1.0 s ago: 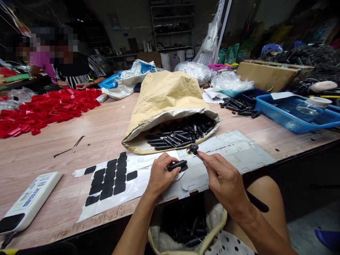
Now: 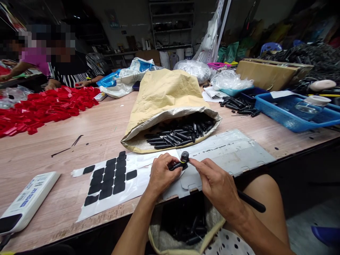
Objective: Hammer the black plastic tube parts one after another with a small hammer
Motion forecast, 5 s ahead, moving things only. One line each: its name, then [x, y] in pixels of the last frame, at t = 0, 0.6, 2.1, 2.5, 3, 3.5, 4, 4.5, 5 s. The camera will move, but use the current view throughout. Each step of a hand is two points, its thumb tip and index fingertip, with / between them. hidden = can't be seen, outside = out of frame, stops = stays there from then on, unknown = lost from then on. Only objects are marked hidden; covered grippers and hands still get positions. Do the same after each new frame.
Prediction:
small hammer with black handle: [224, 183] [239, 177] [243, 168] [245, 169] [244, 169] [244, 169] [244, 169] [239, 170] [216, 178]
black plastic tube: [177, 166] [177, 164] [179, 164] [201, 226] hidden hidden hidden hidden hidden
left hand: [179, 167]/[180, 164] [179, 167]/[180, 164] [178, 161]/[181, 164] [194, 225]/[197, 222] [176, 163]/[179, 167] [149, 138]/[152, 134] [177, 162]/[181, 155] [180, 165]/[180, 161] [178, 165]/[178, 163]
right hand: [205, 168]/[191, 157] [218, 161]/[205, 148] [215, 153]/[215, 150] [216, 153]/[217, 152] [216, 153]/[217, 152] [216, 154]/[217, 152] [217, 154]/[216, 151] [218, 158]/[220, 157] [202, 171]/[186, 158]

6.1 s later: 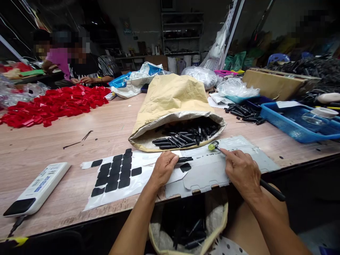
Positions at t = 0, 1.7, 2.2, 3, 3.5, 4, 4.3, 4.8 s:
small hammer with black handle: [246, 172] [242, 170] [242, 170] [246, 171] [236, 181] [221, 186] [222, 184] [246, 174]
black plastic tube: hidden hidden hidden [176, 156] [182, 163] stops
left hand: [178, 155]/[175, 166] [192, 228]/[195, 222] [168, 148]/[169, 144] [175, 158]/[175, 156] [181, 166]/[181, 163] [181, 167]/[181, 164] [180, 167]/[181, 164] [181, 163]/[182, 163]

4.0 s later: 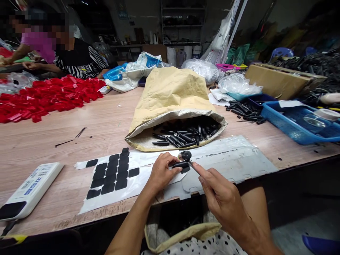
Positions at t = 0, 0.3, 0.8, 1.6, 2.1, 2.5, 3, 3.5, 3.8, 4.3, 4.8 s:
small hammer with black handle: [220, 190] [221, 188] [245, 176] [248, 169] [248, 169] [248, 169] [247, 168] [222, 187] [220, 188] [237, 182] [249, 172]
black plastic tube: [179, 165] [180, 165] [181, 163] [200, 210] hidden hidden hidden hidden hidden hidden hidden
black plastic tube: [161, 143] [161, 143] [161, 143] [161, 143] [161, 143] [160, 143] [179, 162] [179, 163] [178, 163] [179, 162] [180, 161]
left hand: [179, 168]/[179, 166] [179, 168]/[180, 165] [179, 165]/[180, 164] [192, 205]/[194, 207] [181, 181]/[183, 178] [162, 146]/[162, 144] [182, 165]/[181, 162] [180, 166]/[179, 163] [180, 166]/[180, 164] [181, 165]/[180, 163] [179, 160]/[181, 163]
right hand: [205, 180]/[193, 164] [206, 179]/[194, 162] [231, 163]/[223, 151] [233, 157]/[228, 148] [233, 157]/[227, 148] [232, 158]/[227, 148] [231, 155]/[228, 150] [204, 174]/[194, 160] [205, 175]/[191, 161] [218, 165]/[211, 154] [231, 157]/[226, 150]

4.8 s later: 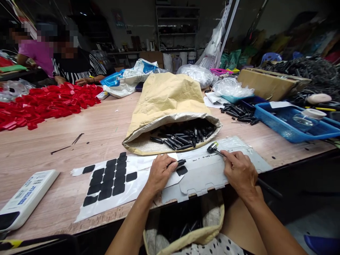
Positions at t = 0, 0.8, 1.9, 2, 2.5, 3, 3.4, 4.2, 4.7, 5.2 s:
small hammer with black handle: [245, 172] [245, 172] [241, 177] [232, 182] [214, 185] [232, 179] [240, 172] stops
black plastic tube: [156, 140] [157, 141] [176, 164] [176, 164] [176, 164] [177, 163] [176, 162] hidden hidden hidden
black plastic tube: hidden hidden hidden hidden hidden hidden hidden hidden [167, 145] [182, 163]
left hand: [177, 162]/[179, 166] [161, 146]/[164, 139] [178, 167]/[178, 164] [178, 167]/[178, 164] [179, 166]/[177, 166] [177, 161]/[177, 166] [174, 156]/[173, 168] [188, 201]/[190, 194] [164, 147]/[169, 143] [179, 166]/[180, 163]
right hand: [227, 158]/[222, 151] [227, 159]/[222, 151] [222, 160]/[217, 150] [213, 164]/[206, 153] [199, 173]/[187, 161] [215, 164]/[208, 155] [222, 160]/[217, 153] stops

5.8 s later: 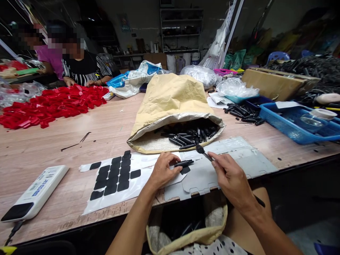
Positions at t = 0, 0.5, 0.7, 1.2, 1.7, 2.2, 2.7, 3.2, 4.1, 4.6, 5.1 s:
small hammer with black handle: [232, 177] [217, 183] [213, 187] [228, 182] [247, 173] [248, 173] [247, 172] [247, 173] [231, 185] [220, 185] [240, 180]
left hand: [180, 167]/[181, 164] [180, 167]/[181, 163] [180, 167]/[179, 165] [179, 167]/[180, 164] [181, 164]/[182, 163] [189, 219]/[193, 210] [168, 128]/[164, 130] unknown
right hand: [216, 162]/[209, 152] [200, 171]/[190, 157] [200, 174]/[186, 161] [210, 166]/[202, 155] [227, 158]/[224, 151] [227, 157]/[224, 151] [227, 157]/[224, 151] [227, 158]/[224, 151] [212, 164]/[205, 154] [201, 171]/[190, 159] [220, 162]/[214, 153]

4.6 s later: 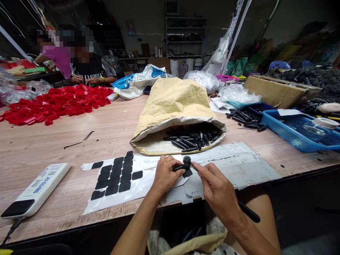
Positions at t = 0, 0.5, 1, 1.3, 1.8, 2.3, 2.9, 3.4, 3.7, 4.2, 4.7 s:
small hammer with black handle: [223, 190] [243, 185] [252, 180] [252, 178] [252, 180] [252, 179] [252, 180] [233, 187] [224, 187] [231, 187] [227, 187]
black plastic tube: [181, 167] [182, 165] [182, 165] [198, 193] hidden hidden hidden hidden hidden hidden hidden
black plastic tube: hidden hidden hidden hidden hidden [168, 139] [183, 164] stops
left hand: [183, 170]/[184, 168] [184, 166]/[184, 167] [180, 161]/[178, 172] [192, 191]/[192, 194] [180, 166]/[182, 161] [166, 141]/[168, 139] [183, 167]/[184, 162] [182, 169]/[184, 165] stops
right hand: [204, 175]/[193, 162] [222, 166]/[216, 157] [230, 162]/[227, 156] [230, 163]/[227, 157] [230, 163]/[228, 157] [230, 163]/[227, 157] [230, 162]/[227, 156] [214, 167]/[207, 158] [205, 169]/[195, 158] [210, 167]/[201, 154] [209, 168]/[198, 154]

